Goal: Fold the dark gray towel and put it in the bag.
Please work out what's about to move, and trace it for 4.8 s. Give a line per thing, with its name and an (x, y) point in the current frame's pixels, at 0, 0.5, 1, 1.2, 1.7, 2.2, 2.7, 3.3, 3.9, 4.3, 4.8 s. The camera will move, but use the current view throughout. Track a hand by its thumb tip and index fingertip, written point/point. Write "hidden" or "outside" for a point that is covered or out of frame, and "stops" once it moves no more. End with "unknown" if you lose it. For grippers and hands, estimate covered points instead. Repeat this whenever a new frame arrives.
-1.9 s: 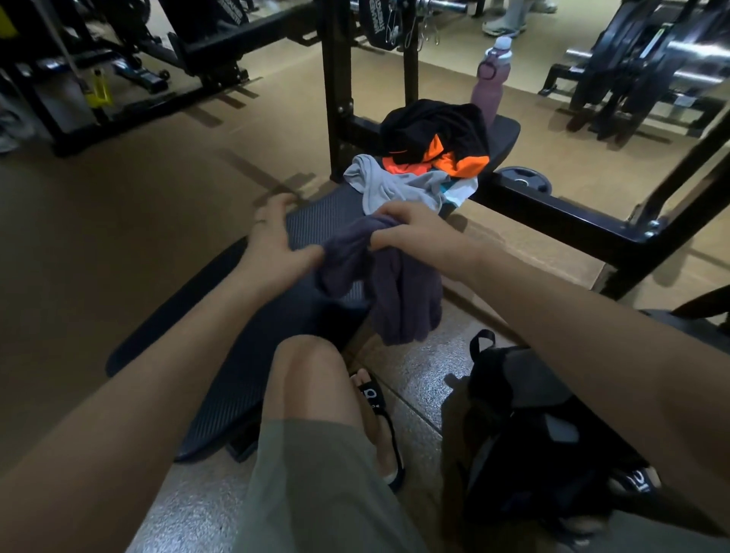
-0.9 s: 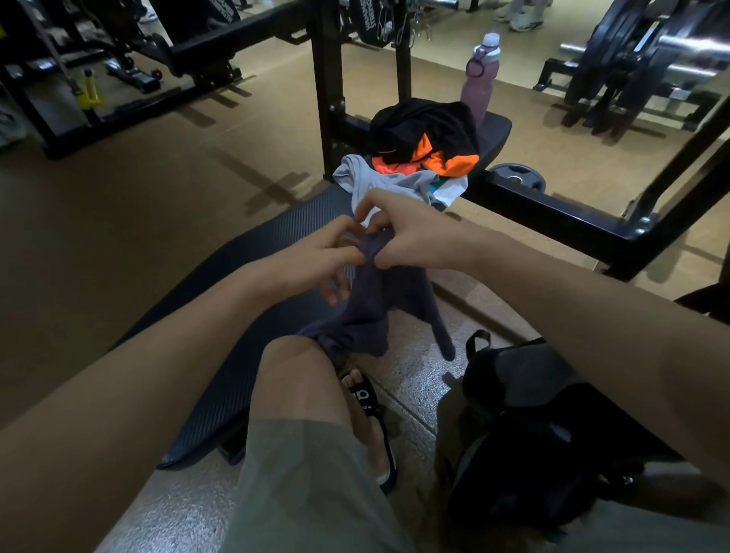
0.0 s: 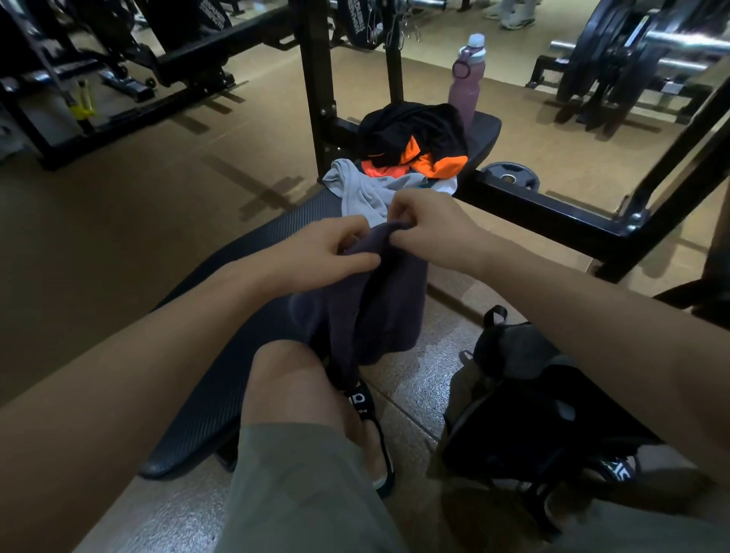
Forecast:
dark purple-gray towel: (367, 301) (387, 288) (388, 303) (401, 314) (408, 281) (387, 265) (370, 274) (381, 287) (390, 280) (379, 284) (385, 271)
left hand: (379, 262)/(363, 258) (376, 269)/(363, 252) (368, 252)/(365, 247) (389, 258)/(398, 254) (388, 268)/(379, 273) (330, 271)/(325, 270) (281, 267)/(284, 258) (328, 276)/(314, 285) (327, 254)/(330, 252) (307, 239)/(299, 245) (305, 246)/(318, 239)
right hand: (394, 233)/(392, 225) (414, 240)/(404, 228) (407, 238)/(405, 232) (407, 220)/(403, 212) (433, 185)/(424, 181) (466, 194)/(448, 192) (471, 215)/(463, 207) (484, 227)/(472, 223) (496, 222)/(497, 208) (480, 245)/(474, 235) (481, 224)/(500, 236)

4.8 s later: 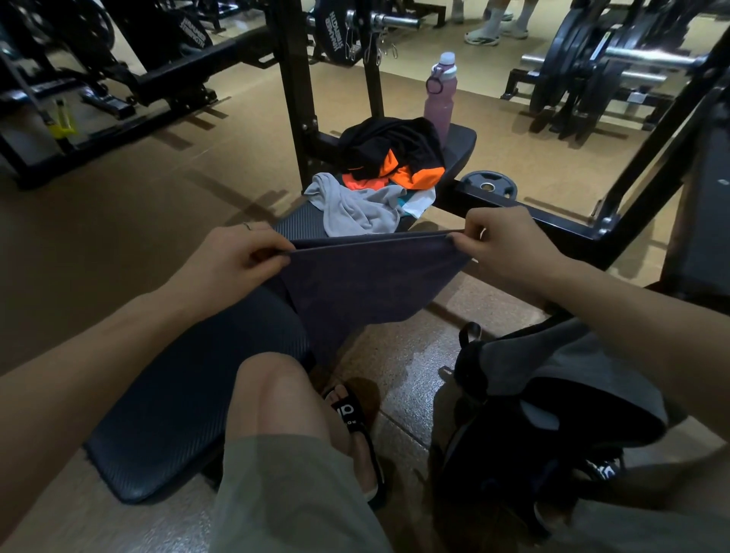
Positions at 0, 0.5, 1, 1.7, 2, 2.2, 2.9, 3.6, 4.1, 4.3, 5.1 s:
dark purple-gray towel: (363, 283) (372, 290) (387, 275) (434, 328) (416, 353) (432, 325) (418, 310) (403, 269) (390, 282) (402, 284) (401, 335)
left hand: (283, 261)/(295, 254) (282, 259)/(289, 252) (291, 273)/(285, 273) (448, 269)/(441, 264) (432, 287)/(433, 305) (410, 299)/(396, 308) (369, 293)/(354, 301) (320, 267)/(321, 264) (306, 257)/(310, 252) (321, 260)/(317, 260) (393, 255)/(375, 250)
right hand: (453, 234)/(472, 245) (456, 229)/(481, 238) (470, 215)/(485, 218) (452, 244)/(461, 243) (448, 265)/(458, 262) (443, 261)/(449, 258) (471, 218)/(480, 217) (510, 222)/(514, 225) (500, 232)/(517, 242) (503, 240)/(520, 254) (414, 261)/(408, 265)

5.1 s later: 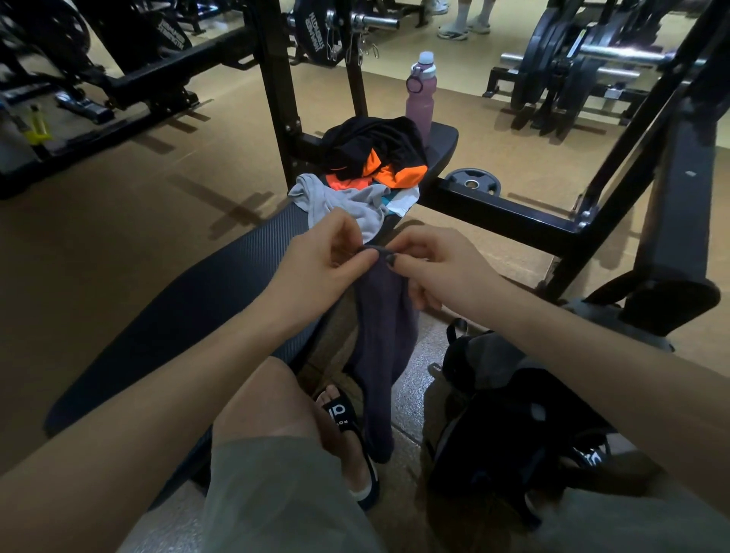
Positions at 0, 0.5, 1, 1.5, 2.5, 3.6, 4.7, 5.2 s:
dark purple-gray towel: (384, 333) (390, 299) (385, 319) (389, 306) (383, 291) (342, 269) (283, 253) (176, 226)
left hand: (373, 254)/(356, 249) (381, 260)/(373, 252) (386, 265)/(379, 260) (382, 260)/(377, 259) (343, 305)/(331, 304) (263, 263)/(271, 258) (174, 238)/(165, 230) (29, 197)/(17, 183)
right hand: (395, 258)/(389, 263) (398, 245)/(398, 249) (401, 243)/(400, 245) (402, 246)/(407, 255) (439, 209)/(431, 214) (473, 198)/(461, 198) (400, 167)/(391, 166) (267, 129)/(258, 127)

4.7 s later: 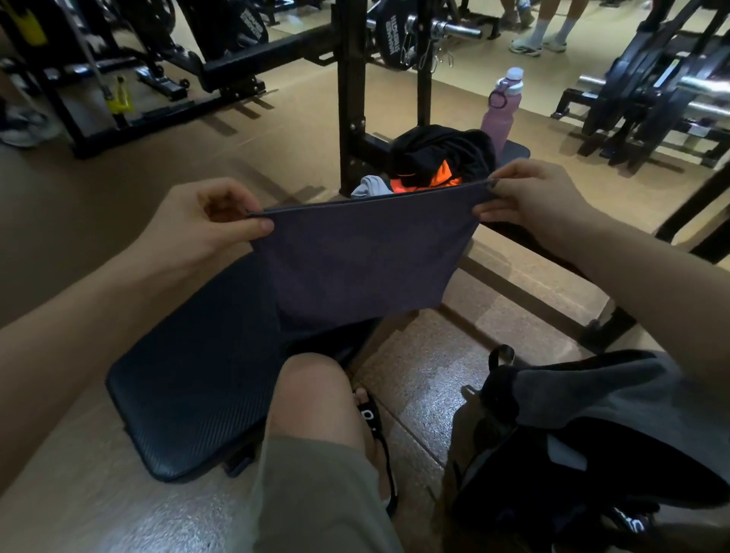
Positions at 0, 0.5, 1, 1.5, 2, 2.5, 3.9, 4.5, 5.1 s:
dark purple-gray towel: (365, 258) (261, 214) (300, 289) (300, 293) (302, 291) (310, 296) (327, 280) (332, 280) (339, 285)
left hand: (270, 228)/(263, 220) (141, 170)/(136, 156) (258, 377)/(265, 374) (274, 381)/(270, 382) (258, 337)/(254, 332) (226, 282)/(216, 291) (274, 230)/(277, 232) (296, 221)/(295, 225) (306, 226)/(308, 219)
right hand: (495, 187)/(484, 184) (359, 130)/(351, 127) (409, 309)/(396, 298) (418, 306)/(407, 301) (306, 356)/(295, 350) (282, 397)/(281, 386) (393, 289)/(390, 295) (392, 289)/(396, 294) (397, 282)/(403, 292)

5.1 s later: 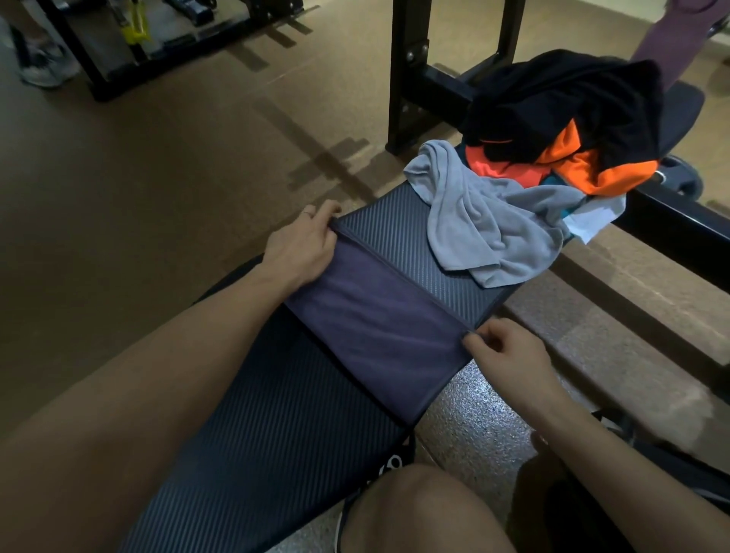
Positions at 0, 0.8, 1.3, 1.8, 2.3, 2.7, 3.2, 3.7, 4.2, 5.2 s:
dark purple-gray towel: (376, 325) (368, 331) (362, 326) (366, 325) (361, 327) (362, 324) (367, 324) (370, 322) (374, 314) (359, 325)
left hand: (331, 226)/(336, 213) (389, 273)/(381, 249) (375, 274)/(390, 263) (361, 257)/(363, 252) (360, 265)/(367, 257) (365, 251)/(369, 247) (368, 252)/(370, 247) (370, 250)/(376, 243) (403, 303)/(389, 276) (403, 456)/(375, 402)
right hand: (468, 333)/(478, 353) (455, 344)/(465, 359) (462, 349)/(468, 353) (454, 337)/(459, 340) (455, 346)/(450, 338) (456, 335)/(458, 339) (458, 338)/(461, 333) (458, 326)/(461, 336) (458, 335)/(474, 325) (454, 387)/(418, 367)

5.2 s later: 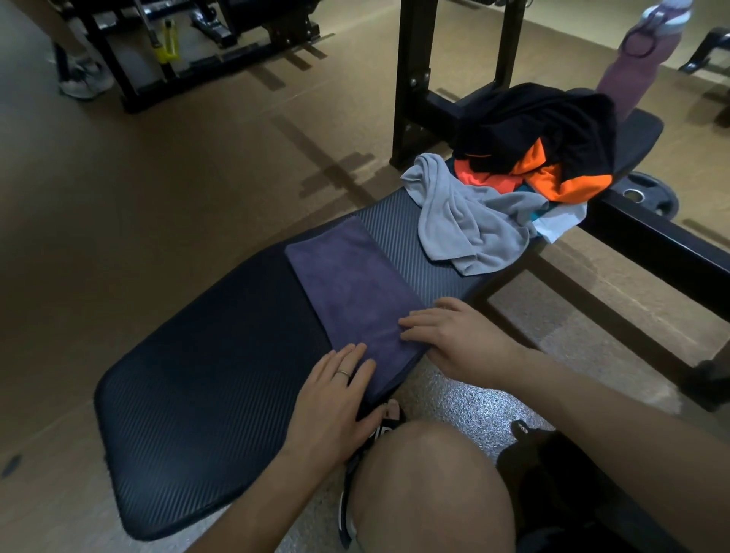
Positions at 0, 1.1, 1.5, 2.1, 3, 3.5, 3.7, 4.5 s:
dark purple-gray towel: (356, 299) (353, 288) (350, 288) (347, 285) (353, 309) (349, 303) (352, 295) (373, 337)
left hand: (388, 405)/(367, 364) (327, 329)/(325, 337) (337, 327)/(333, 314) (337, 349)/(333, 322) (318, 337)/(308, 319) (347, 353)/(331, 323) (331, 316)/(320, 309) (362, 341)/(346, 339)
right hand: (432, 351)/(404, 336) (398, 286)/(420, 297) (406, 292)/(405, 282) (405, 309)/(392, 296) (386, 290)/(407, 290) (397, 343)/(377, 309) (375, 301)/(371, 284) (401, 323)/(397, 303)

